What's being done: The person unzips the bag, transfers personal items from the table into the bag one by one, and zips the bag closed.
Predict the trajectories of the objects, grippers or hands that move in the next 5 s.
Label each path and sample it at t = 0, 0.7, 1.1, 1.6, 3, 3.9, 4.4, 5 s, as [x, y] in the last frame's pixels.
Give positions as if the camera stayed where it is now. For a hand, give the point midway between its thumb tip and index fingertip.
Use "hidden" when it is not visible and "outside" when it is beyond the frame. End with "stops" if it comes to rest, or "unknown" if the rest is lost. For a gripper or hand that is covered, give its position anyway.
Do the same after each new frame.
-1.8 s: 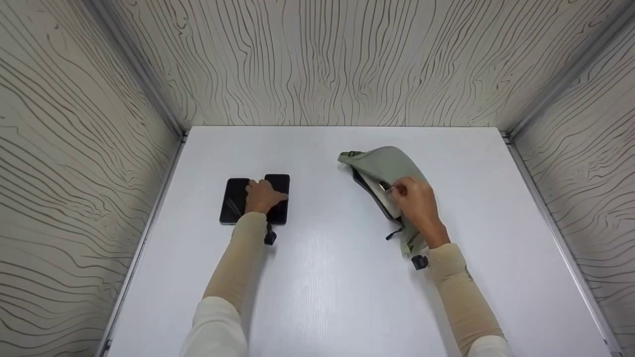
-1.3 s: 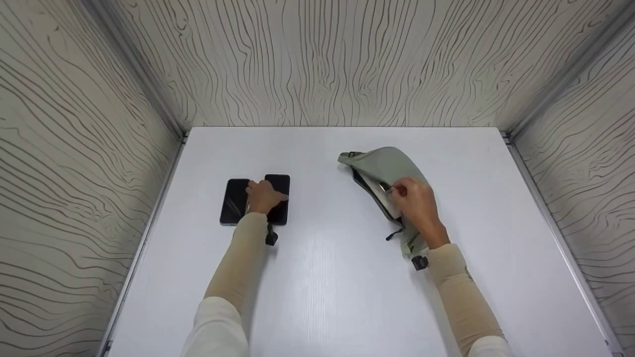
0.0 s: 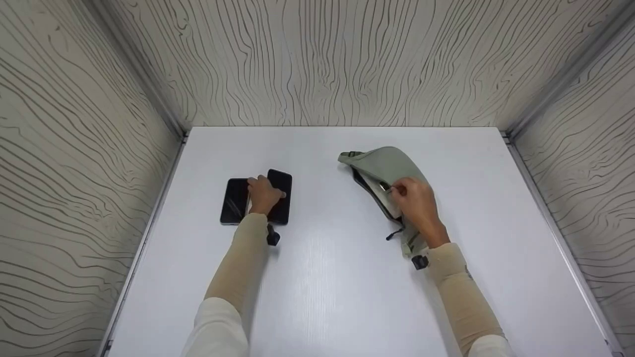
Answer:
large black smartphone: [279, 197] [281, 195] [281, 195] [282, 195] [283, 194] [282, 190] [285, 189] [288, 188]
left hand: [283, 196] [283, 191] [285, 192] [285, 191] [287, 192] [287, 188] [290, 187] [293, 187]

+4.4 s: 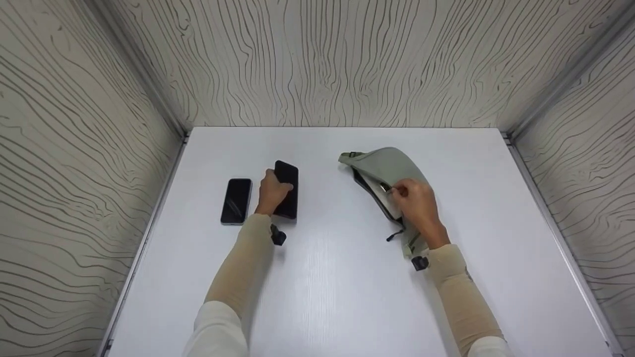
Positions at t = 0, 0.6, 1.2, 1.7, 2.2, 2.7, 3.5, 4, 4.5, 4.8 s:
large black smartphone: [286, 189] [289, 188] [293, 188] [296, 188] [299, 188] [304, 188] [309, 189] [313, 188] [316, 189] [318, 188]
left hand: [290, 188] [294, 187] [298, 186] [302, 186] [306, 186] [310, 186] [315, 187] [319, 186] [323, 187] [325, 187]

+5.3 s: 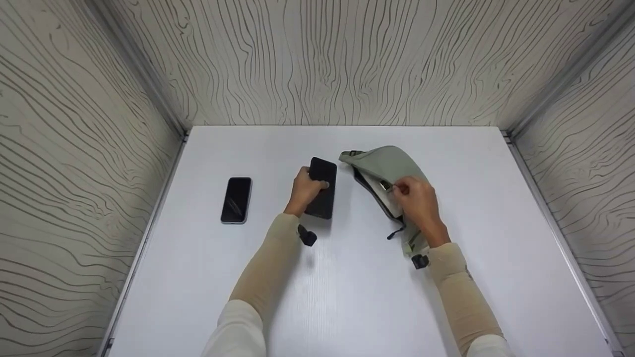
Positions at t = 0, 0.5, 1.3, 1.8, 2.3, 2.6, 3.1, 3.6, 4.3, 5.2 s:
large black smartphone: [321, 188] [325, 189] [332, 191] [336, 192] [339, 193] [340, 194] [342, 193] [346, 193] [350, 195] [354, 195]
left hand: [328, 185] [332, 187] [340, 189] [344, 190] [346, 191] [348, 191] [350, 191] [354, 192] [358, 194] [360, 193]

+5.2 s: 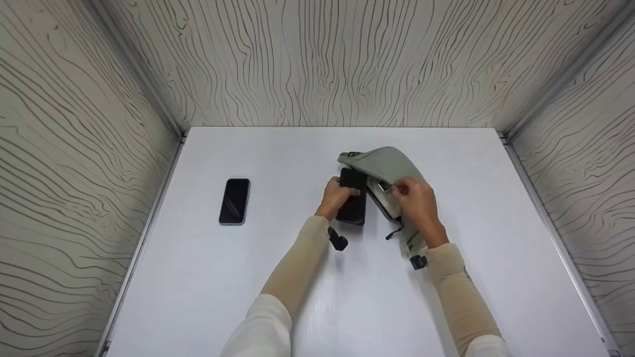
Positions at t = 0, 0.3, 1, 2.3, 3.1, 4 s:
large black smartphone: [352, 196] [353, 196] [355, 195] [367, 193] [374, 193] [380, 193]
left hand: [359, 194] [360, 195] [361, 193] [369, 191] [373, 192] [376, 191]

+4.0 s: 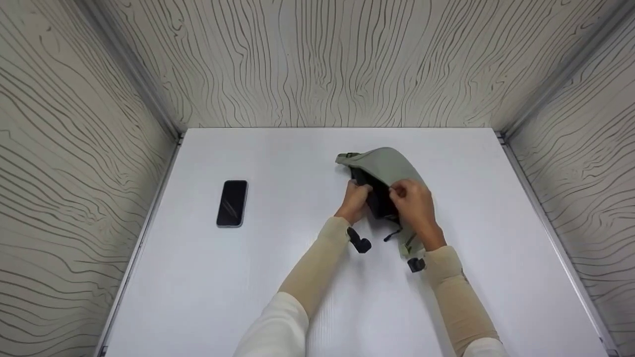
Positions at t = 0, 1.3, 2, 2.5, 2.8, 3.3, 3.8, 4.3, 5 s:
left hand: [375, 192] [384, 195] [387, 195] [387, 195] [389, 197] [395, 198] stops

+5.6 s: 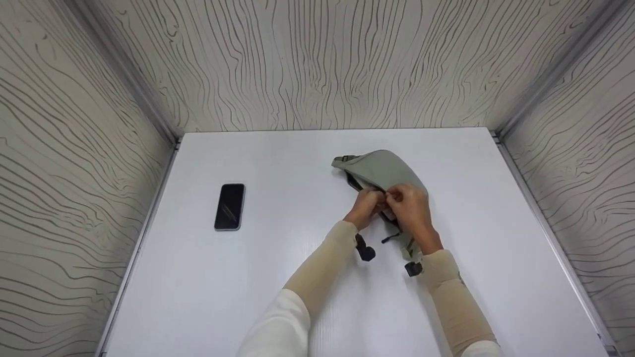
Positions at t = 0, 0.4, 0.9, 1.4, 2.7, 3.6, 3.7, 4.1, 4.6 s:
left hand: [394, 205] [394, 204] [382, 202] [372, 198] [363, 190] [351, 182] [350, 182] [345, 181] [341, 179]

